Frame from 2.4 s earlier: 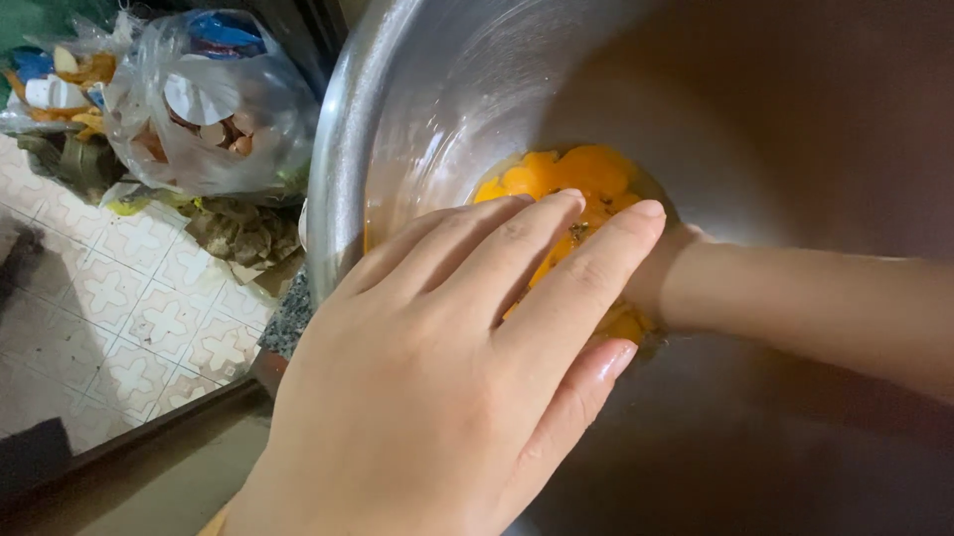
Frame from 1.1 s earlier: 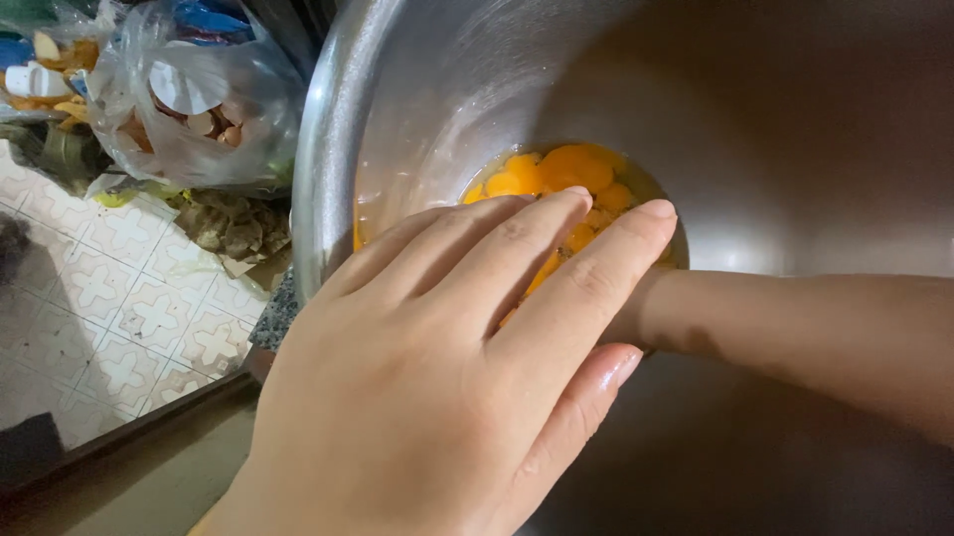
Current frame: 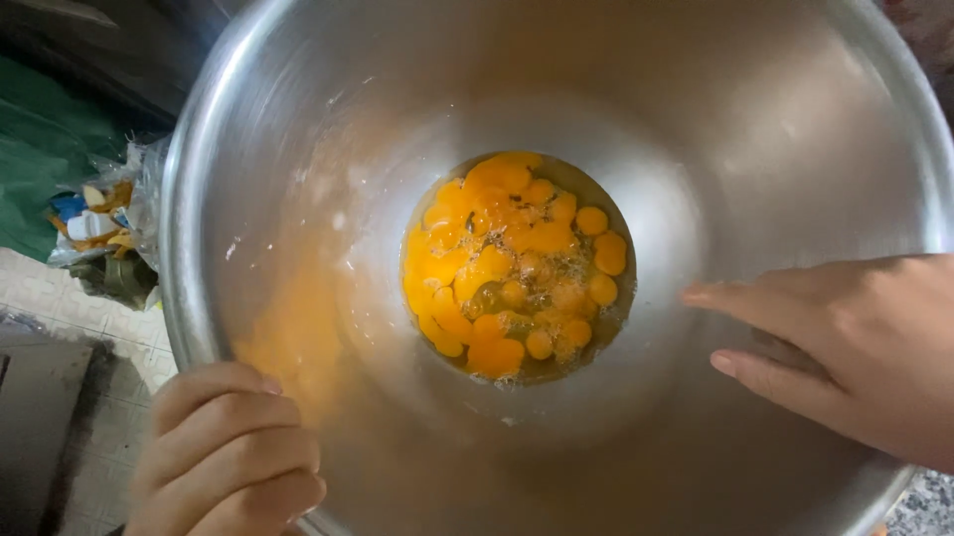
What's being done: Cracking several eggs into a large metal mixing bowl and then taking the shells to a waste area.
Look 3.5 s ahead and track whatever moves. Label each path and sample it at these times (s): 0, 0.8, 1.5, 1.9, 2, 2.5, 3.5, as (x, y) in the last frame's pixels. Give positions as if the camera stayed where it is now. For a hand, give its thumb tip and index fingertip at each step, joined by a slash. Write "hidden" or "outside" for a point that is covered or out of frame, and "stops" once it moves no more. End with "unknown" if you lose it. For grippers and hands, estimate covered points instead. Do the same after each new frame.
large steel mixing bowl: (555, 246) (585, 257) (640, 275) (642, 268) (650, 266) (726, 269) (704, 261)
left hand: (326, 488)/(302, 480) (331, 472)/(303, 419) (338, 531)/(355, 397) (408, 496)/(389, 382) (426, 485)/(405, 384) (599, 488)/(512, 385) (568, 491)/(523, 370)
right hand: (722, 366)/(699, 297) (753, 404)/(725, 343) (736, 453)/(716, 388) (741, 455)/(716, 396) (745, 461)/(709, 398) (730, 454)/(704, 410) (754, 463)/(717, 426)

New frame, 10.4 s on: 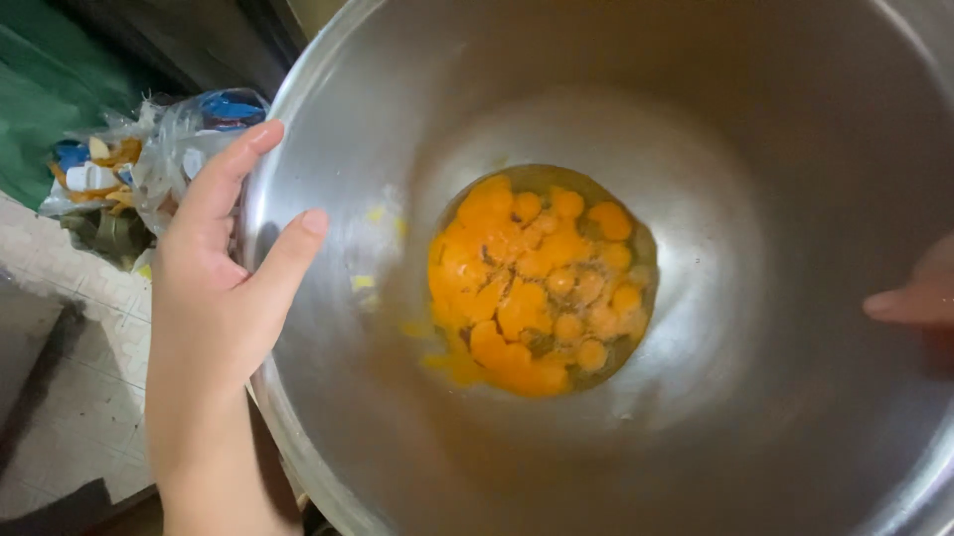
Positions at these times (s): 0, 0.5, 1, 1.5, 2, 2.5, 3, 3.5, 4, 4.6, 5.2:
large steel mixing bowl: (596, 261) (621, 272) (616, 268) (569, 259) (543, 252) (581, 262) (579, 258) (584, 252) (589, 250) (576, 246) (573, 248)
left hand: (319, 221)/(277, 134) (409, 179)/(390, 70) (453, 179)/(445, 62) (445, 171)/(437, 84) (445, 193)/(443, 85) (474, 200)/(459, 92) (478, 197)/(465, 82) (494, 191)/(475, 84) (495, 193)/(479, 82) (484, 190)/(474, 81) (483, 192)/(477, 83)

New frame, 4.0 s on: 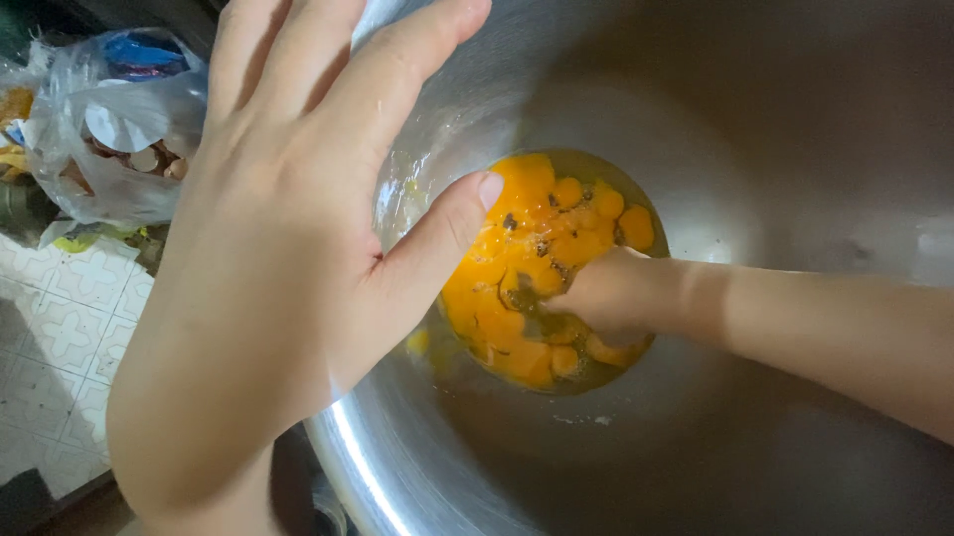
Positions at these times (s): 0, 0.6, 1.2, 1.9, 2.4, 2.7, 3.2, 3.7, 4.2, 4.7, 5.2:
large steel mixing bowl: (614, 265) (600, 264) (596, 268) (597, 269) (598, 270) (599, 271) (606, 276) (605, 277) (605, 276) (594, 269) (598, 267)
left hand: (483, 192)/(452, 40) (469, 190)/(445, 39) (468, 193)/(451, 42) (473, 190)/(456, 39) (477, 193)/(463, 41) (478, 192)/(464, 42) (483, 194)/(467, 50) (488, 197)/(473, 58) (488, 196)/(474, 52) (486, 189)/(468, 46) (486, 196)/(461, 57)
right hand: (600, 312)/(544, 306) (596, 324)/(562, 293) (585, 336)/(558, 307) (539, 299)/(555, 301) (573, 317)/(554, 300) (574, 314)/(552, 297) (560, 308)/(541, 291) (559, 314)/(543, 298) (569, 326)/(563, 317) (586, 353)/(568, 339) (677, 389)/(635, 402)

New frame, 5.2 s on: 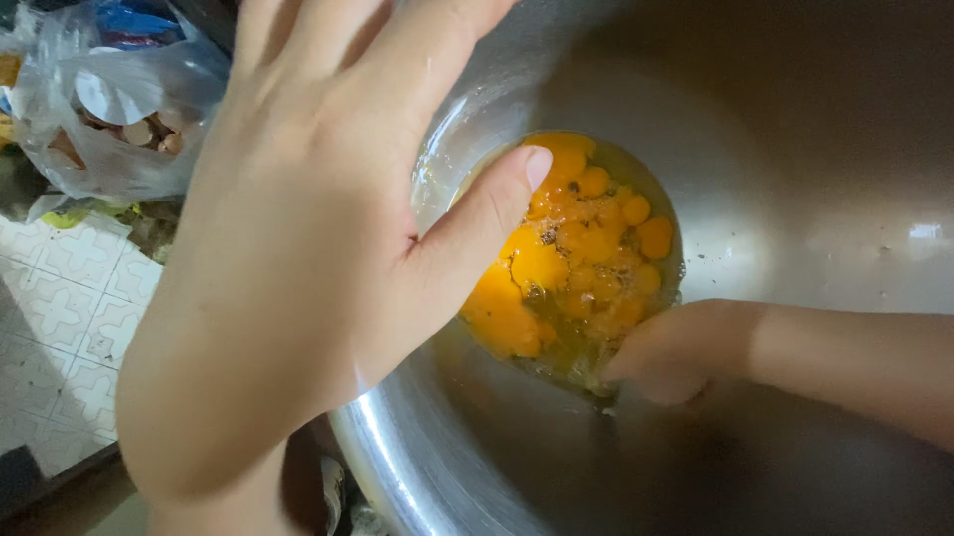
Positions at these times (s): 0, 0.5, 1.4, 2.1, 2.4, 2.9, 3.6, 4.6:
large steel mixing bowl: (626, 256) (625, 259) (634, 256) (629, 258) (627, 257) (623, 251) (671, 191) (660, 180)
left hand: (504, 179)/(484, 24) (509, 172)/(487, 7) (482, 183)/(478, 30) (480, 185)/(487, 49) (474, 189)/(471, 45) (461, 179)/(453, 27) (416, 88)/outside (422, 163)/(414, 79)
right hand: (680, 378)/(637, 391) (723, 405)/(656, 423) (668, 426)/(685, 425) (663, 438)/(685, 436) (650, 471)/(652, 467) outside/(689, 521) outside (885, 319)/(894, 294)

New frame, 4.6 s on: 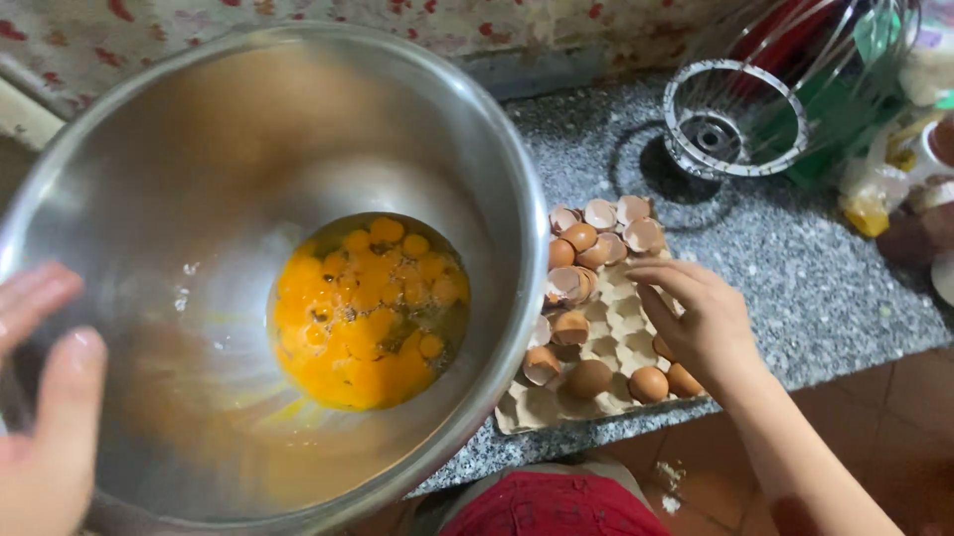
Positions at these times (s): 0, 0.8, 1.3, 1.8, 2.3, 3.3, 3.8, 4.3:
brown egg: (648, 384) (665, 399) (713, 272) (470, 290) (384, 290) (402, 260) (359, 289) (426, 263)
left hand: (110, 362)/(93, 324) (326, 379)/(306, 300) (332, 405)/(318, 323) (422, 397)/(415, 265) (397, 332)/(375, 211) (335, 334)/(359, 221) (299, 353)/(330, 261) (370, 367)/(374, 256)
right hand: (640, 296)/(631, 276) (690, 415)/(664, 374) (679, 316)/(708, 242) (483, 289)/(476, 231) (429, 340)/(405, 248) (482, 270)/(434, 189) (461, 329)/(348, 261) (493, 293)/(367, 142)

